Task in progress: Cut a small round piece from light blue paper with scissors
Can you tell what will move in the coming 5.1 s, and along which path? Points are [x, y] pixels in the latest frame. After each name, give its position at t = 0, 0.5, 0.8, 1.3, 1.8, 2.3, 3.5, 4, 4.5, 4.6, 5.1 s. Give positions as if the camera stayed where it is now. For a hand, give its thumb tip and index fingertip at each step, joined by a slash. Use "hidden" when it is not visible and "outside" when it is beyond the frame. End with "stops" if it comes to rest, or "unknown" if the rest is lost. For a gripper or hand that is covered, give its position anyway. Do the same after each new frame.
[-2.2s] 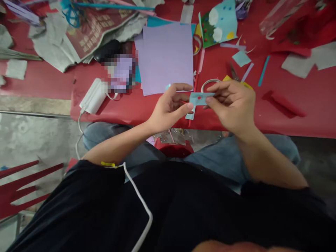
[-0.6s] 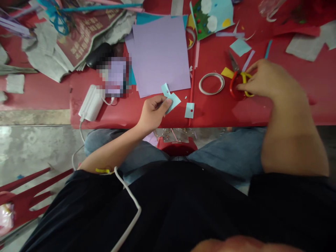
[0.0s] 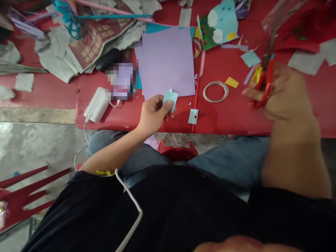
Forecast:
scissors with red and yellow handles: [265, 69] [221, 109] [195, 133] [193, 135] [194, 135] [196, 135] [203, 122] [201, 113] [192, 131] stops
light blue paper piece trimmed to a circle: [170, 101] [173, 103] [179, 110] [181, 115] [180, 115] [178, 116] [169, 110] [174, 107] [174, 109] [175, 111] [177, 115]
left hand: [175, 99]/[170, 106] [178, 101]/[173, 108] [185, 108]/[176, 116] [188, 115]/[178, 123] [188, 115]/[179, 123] [185, 115]/[177, 122] [180, 109]/[172, 114] [180, 108]/[176, 114] [182, 108]/[177, 116] [185, 110]/[178, 118] [188, 114]/[179, 122]

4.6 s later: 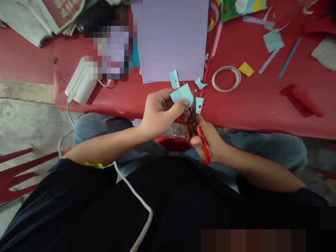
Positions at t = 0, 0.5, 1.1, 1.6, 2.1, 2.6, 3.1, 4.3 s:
scissors with red and yellow handles: [196, 126] [198, 125] [197, 124] [198, 125] [197, 126] [198, 124] [203, 125] [198, 125]
light blue paper piece trimmed to a circle: [182, 96] [184, 101] [181, 99] [180, 97] [177, 95] [174, 90] [170, 84] [179, 105]
left hand: [195, 96]/[184, 106] [200, 100]/[184, 111] [196, 100]/[181, 107] [194, 98]/[178, 106] [188, 93]/[176, 104] [184, 88]/[173, 101] [179, 86]/[168, 93] [191, 107]/[180, 113]
right hand: [191, 142]/[182, 121] [190, 138]/[182, 120] [190, 139]/[187, 125] [191, 140]/[190, 129] [190, 142]/[191, 131] [188, 138]/[189, 127] [207, 149]/[194, 128] [194, 143]/[197, 132]

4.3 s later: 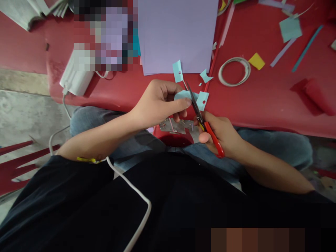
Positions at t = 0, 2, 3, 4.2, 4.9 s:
scissors with red and yellow handles: [203, 122] [263, 74] [233, 97] hidden [202, 122]
light blue paper piece trimmed to a circle: [183, 99] [182, 90] [195, 110] [191, 104] [191, 102]
left hand: [196, 101]/[184, 108] [193, 97]/[179, 103] [206, 116]/[189, 120] [207, 100]/[189, 109] [205, 101]/[189, 108]
right hand: [198, 140]/[200, 129] [269, 63]/[242, 79] [196, 113]/[210, 100] unknown

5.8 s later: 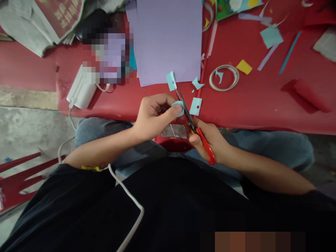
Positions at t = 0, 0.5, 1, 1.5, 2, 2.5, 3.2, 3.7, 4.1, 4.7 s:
light blue paper piece trimmed to a circle: [178, 108] [175, 105] [172, 102] [169, 96] [169, 96] [172, 99] [172, 99] [177, 107] [180, 109] [180, 110]
left hand: [187, 106]/[179, 114] [185, 104]/[177, 112] [185, 100]/[175, 109] [179, 93]/[171, 104] [175, 91]/[169, 102] [184, 99]/[174, 106] [182, 97]/[172, 106] [190, 110]/[177, 115] [191, 112]/[178, 117] [191, 113]/[180, 118]
right hand: [187, 138]/[188, 134] [186, 140]/[187, 135] [182, 141]/[188, 137] [181, 143]/[189, 137] [180, 145]/[188, 136] [181, 149]/[187, 135] [190, 152]/[185, 135] [187, 148]/[186, 134] [188, 146]/[184, 131] [187, 142]/[188, 133]

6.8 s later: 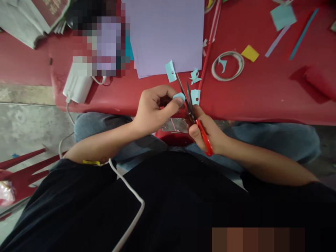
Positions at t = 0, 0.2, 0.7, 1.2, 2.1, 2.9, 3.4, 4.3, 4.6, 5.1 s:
scissors with red and yellow handles: [194, 119] [192, 121] [192, 121] [192, 121] [193, 121] [193, 122] [192, 122] [202, 113] [268, 62] [287, 52]
light blue paper piece trimmed to a circle: [179, 99] [179, 100] [181, 104] [181, 104] [175, 99] [173, 97] [171, 96] [170, 92] [173, 86] [177, 88]
left hand: [190, 97]/[178, 105] [189, 98]/[178, 106] [193, 102]/[180, 110] [192, 103]/[180, 111] [187, 97]/[178, 106] [186, 95]/[175, 104] [185, 94]/[174, 103] [179, 84]/[173, 97] [174, 72]/[172, 90] [176, 82]/[175, 89]
right hand: [186, 128]/[180, 114] [184, 130]/[178, 117] [185, 129]/[176, 112] [187, 131]/[178, 115] [186, 134]/[187, 126] [183, 137]/[188, 128] [183, 138]/[188, 129] [189, 124]/[196, 119] [241, 73]/[264, 67] [255, 72]/[292, 55]

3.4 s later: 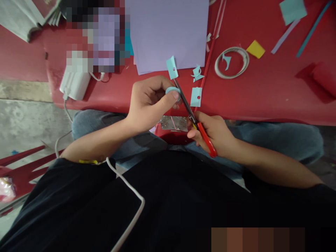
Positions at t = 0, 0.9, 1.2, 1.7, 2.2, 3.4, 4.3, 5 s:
scissors with red and yellow handles: [194, 121] [205, 111] [276, 58] [296, 47] [271, 66] [275, 71] stops
light blue paper piece trimmed to a circle: [173, 93] [171, 89] [174, 83] [178, 85] [177, 83] [171, 104] [158, 79] [166, 86]
narrow light blue paper scrap with a hole: [172, 68] [172, 68] [172, 68] [172, 68] [172, 68] [179, 90] hidden hidden
jagged light blue paper offcut: [197, 73] [197, 73] [197, 73] [197, 73] [197, 73] [188, 76] [164, 98] hidden
left hand: [188, 91]/[175, 101] [181, 80]/[174, 95] [176, 68]/[174, 87] [178, 79]/[177, 86] [176, 79]/[175, 85] [168, 102]/[169, 104] [156, 75]/[157, 82] [165, 79]/[162, 88]
right hand: [184, 138]/[189, 128] [190, 123]/[198, 118] [246, 70]/[271, 64] [260, 69]/[300, 51] [257, 61]/[281, 53] [188, 95]/[182, 80] [164, 116]/[158, 102] [169, 110]/[162, 104]

